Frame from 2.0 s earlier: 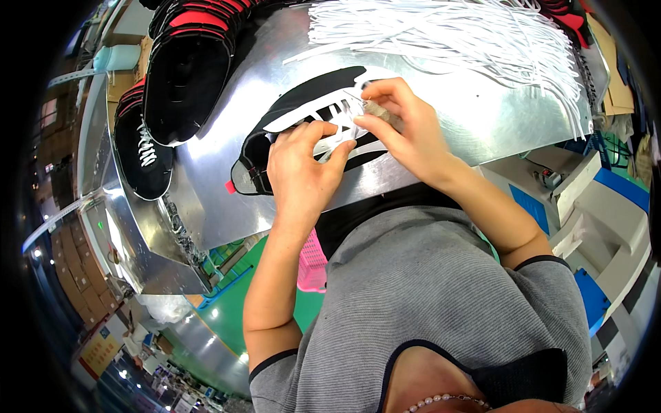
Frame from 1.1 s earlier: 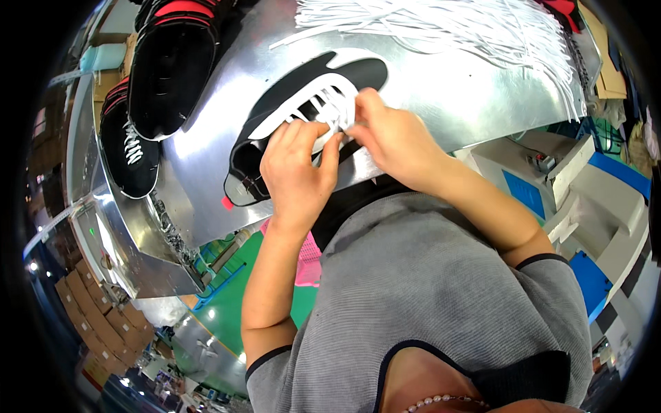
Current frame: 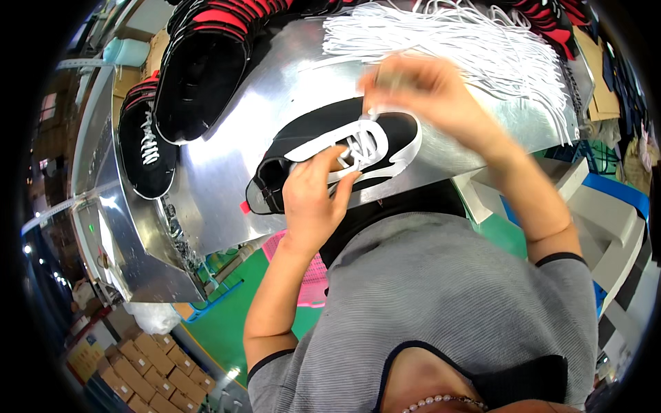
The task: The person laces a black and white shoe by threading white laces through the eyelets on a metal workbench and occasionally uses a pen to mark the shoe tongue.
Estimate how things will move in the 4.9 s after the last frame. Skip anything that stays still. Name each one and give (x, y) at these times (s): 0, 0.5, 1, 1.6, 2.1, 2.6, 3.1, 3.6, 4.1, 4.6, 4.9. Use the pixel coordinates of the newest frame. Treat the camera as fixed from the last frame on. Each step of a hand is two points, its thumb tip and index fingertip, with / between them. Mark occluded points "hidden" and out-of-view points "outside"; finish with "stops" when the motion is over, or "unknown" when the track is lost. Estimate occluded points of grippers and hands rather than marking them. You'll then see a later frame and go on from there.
black and white shoe upper: (333, 150) (318, 151) (323, 150) (323, 157) (328, 156) (334, 152) (329, 142) (326, 140) (324, 137) (325, 133) (333, 144)
white shoelace: (362, 145) (352, 159) (356, 158) (343, 154) (349, 150) (352, 154) (351, 142) (346, 133) (343, 128) (342, 124) (360, 136)
pen-like lacing hook tool: (393, 80) (351, 115) (372, 130) (377, 108) (387, 116) (384, 185) (404, 161) (376, 153) (377, 153) (388, 126) (394, 110)
left hand: (353, 173)/(339, 149) (341, 141)/(307, 131) (338, 146)/(306, 133) (323, 155)/(295, 132) (336, 163)/(314, 127) (330, 139)/(312, 117) (329, 185)/(309, 157) (332, 176)/(322, 164) (339, 163)/(325, 155) (345, 168)/(338, 150) (354, 176)/(347, 157)
right hand: (381, 92)/(366, 83) (337, 128)/(338, 119) (364, 136)/(365, 131) (369, 119)/(367, 111) (361, 122)/(353, 108) (359, 192)/(351, 191) (380, 172)/(376, 165) (352, 163)/(353, 160) (363, 161)/(367, 148) (350, 157)/(359, 151) (381, 118)/(380, 112)

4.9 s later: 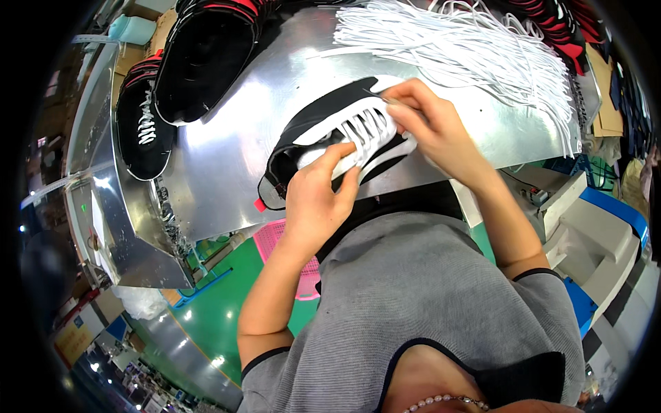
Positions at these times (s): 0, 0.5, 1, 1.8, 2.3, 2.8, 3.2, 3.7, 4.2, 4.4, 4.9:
black and white shoe upper: (336, 134) (333, 157) (138, 140) (150, 123) stops
black and white shoe upper: (202, 64) (202, 64) (202, 64) (201, 61) (253, 162) (272, 166) (280, 130) (288, 135) (298, 156) (289, 156) (293, 127)
white shoelace: (364, 129) (359, 151) (134, 114) (149, 125) stops
white shoelace: hidden hidden hidden (305, 31) (573, 206) (359, 191) (351, 175) (334, 148) (352, 178) (349, 171) (353, 166)
pen-like lacing hook tool: (401, 105) (387, 123) (353, 56) (324, 29) (332, 85) (338, 131) (350, 132) (349, 137) (336, 131) (348, 112) (376, 69)
left hand: (355, 170)/(348, 149) (313, 223)/(289, 212) (159, 172)/(148, 169) (162, 114)/(162, 118) (323, 157)/(315, 145) (264, 134)/(292, 153) (292, 121)/(315, 122) (309, 133)/(314, 126) (327, 150)/(324, 129) (316, 150)/(322, 140) (314, 164)/(301, 142)
right hand: (387, 112)/(387, 106) (367, 128)/(367, 111) (347, 65)/(343, 55) (309, 40)/(310, 27) unknown

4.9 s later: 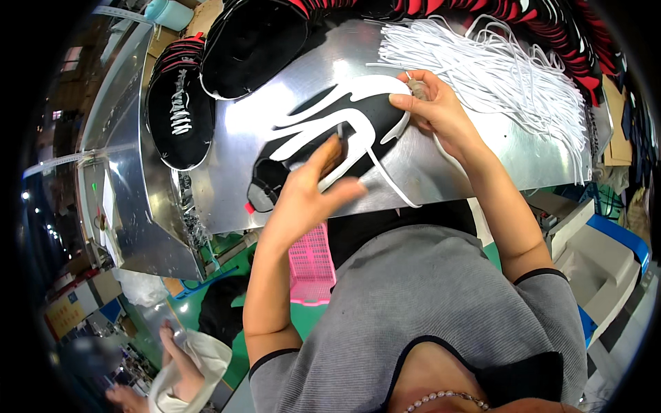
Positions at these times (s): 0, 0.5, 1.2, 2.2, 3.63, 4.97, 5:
black and white shoe upper: (333, 134) (331, 123) (341, 155) (350, 142) (348, 173) (346, 147) (345, 147)
white shoelace: (387, 178) (381, 150) (395, 185) (369, 146) (379, 204) (345, 147) (344, 143)
pen-like lacing hook tool: (417, 90) (403, 150) (407, 143) (386, 160) (431, 144) (431, 121) (430, 119)
left hand: (353, 172)/(340, 150) (342, 162)/(334, 151) (339, 180)/(333, 164) (355, 151)/(347, 156) (335, 170)/(327, 159) (310, 161)/(306, 162) (316, 154)/(312, 155)
right hand: (393, 103)/(398, 87) (383, 152)/(388, 150) (384, 155)/(377, 144) (383, 159)/(388, 158) (403, 168)/(406, 127) (412, 130)/(429, 110) (411, 128)/(429, 108)

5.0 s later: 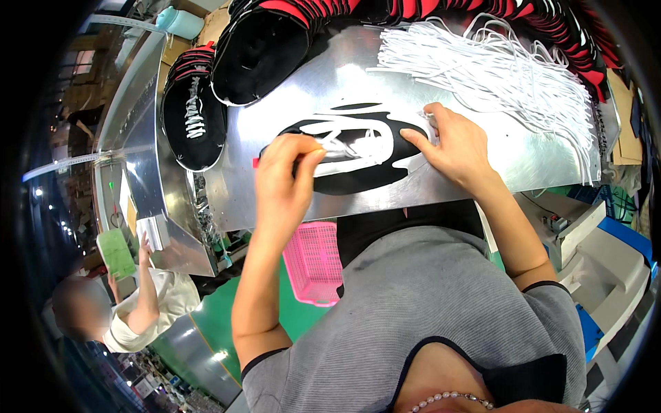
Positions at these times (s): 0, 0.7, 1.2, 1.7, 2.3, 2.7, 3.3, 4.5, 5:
white shoelace: (343, 145) (359, 140) (291, 155) (296, 149) (239, 165) (397, 145) (388, 156) (458, 151) (394, 159)
pen-like lacing hook tool: (431, 121) (409, 124) (405, 97) (397, 85) (385, 97) (430, 78) (396, 125) hidden (377, 118)
left hand: (317, 155)/(313, 156) (341, 139)/(338, 140) (207, 177)/(204, 173) (205, 210)/(207, 206) (112, 217)/(110, 221) (356, 163)/(357, 158) (345, 123)/(355, 153) (374, 150)/(378, 167) (377, 146)/(371, 132)
right hand: (411, 130)/(429, 109) (388, 131)/(386, 115) (393, 101)/(396, 96) (386, 85)/(380, 90) (376, 107)/(382, 99) (417, 84)/(404, 87) (377, 127)/(379, 115) (375, 147)/(373, 124) (376, 116)/(372, 104)

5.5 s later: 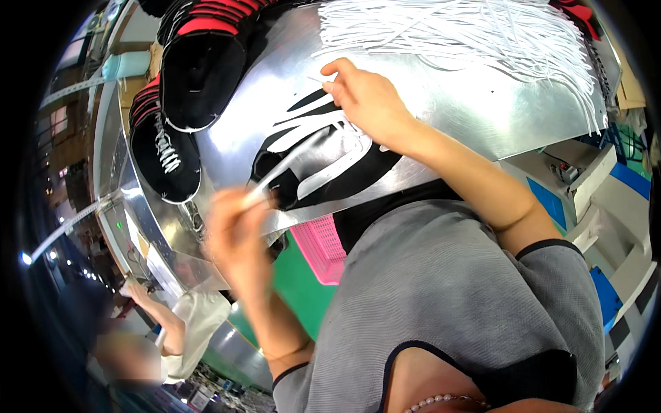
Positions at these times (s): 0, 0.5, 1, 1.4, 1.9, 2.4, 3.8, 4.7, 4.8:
black and white shoe upper: (325, 150) (315, 146) (309, 146) (314, 154) (330, 161) (319, 172) (324, 158) (322, 136) (314, 131)
white shoelace: (294, 155) (342, 140) (338, 143) (323, 171) (342, 168) (345, 174) (341, 173) (359, 145) (363, 153)
pen-like lacing hook tool: (328, 82) (363, 158) (348, 160) (335, 162) (371, 7) (341, 131) hidden (391, 185) (391, 183)
left hand: (242, 223)/(235, 223) (334, 165)/(317, 159) (338, 169)/(329, 160) (344, 183)/(343, 179) (348, 194)/(336, 182) (331, 161)/(309, 153) (326, 167)/(305, 141) (340, 161)/(330, 149) (333, 151)/(322, 139)
right hand: (324, 86)/(323, 74) (361, 162)/(359, 147) (344, 158)/(347, 142) (344, 167)/(338, 158) (311, 91)/(292, 74) (320, 147)/(329, 142) (331, 150)/(323, 135) (388, 195)/(394, 186) (399, 221)/(404, 213)

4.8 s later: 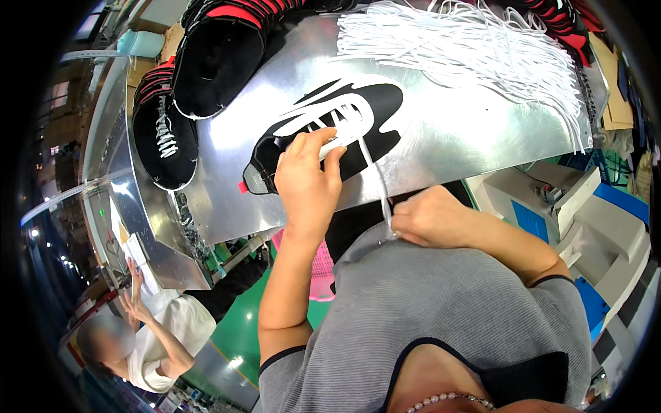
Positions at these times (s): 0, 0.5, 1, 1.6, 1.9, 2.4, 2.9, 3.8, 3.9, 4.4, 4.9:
black and white shoe upper: (325, 126) (334, 117) (335, 118) (331, 120) (340, 119) (334, 123) (332, 142) (351, 151) (352, 154) (342, 159) (338, 157)
white shoelace: (367, 155) (375, 134) (368, 125) (366, 114) (367, 115) (352, 123) (364, 164) (382, 158) (381, 153) (361, 152) (372, 153)
pen-like lacing hook tool: (392, 183) (399, 167) (406, 151) (398, 128) (405, 149) (372, 139) hidden hidden hidden (378, 121) (385, 129)
left hand: (340, 148)/(332, 134) (353, 153)/(353, 137) (349, 147)/(348, 134) (360, 142)/(348, 132) (360, 142)/(347, 134) (360, 153)/(348, 147) (356, 166)/(354, 163) (368, 178)/(363, 174) (369, 179)/(360, 168) (340, 140)/(330, 130) (357, 145)/(330, 127)
right hand: (395, 223)/(400, 215) (376, 174)/(373, 180) (381, 166)/(371, 156) (378, 128)/(382, 114) (393, 147)/(397, 142) (364, 143)/(372, 132) (369, 152)/(365, 142) (376, 46)/(365, 36) (385, 68)/(376, 60) (358, 130)/(353, 121) (374, 133)/(376, 123)

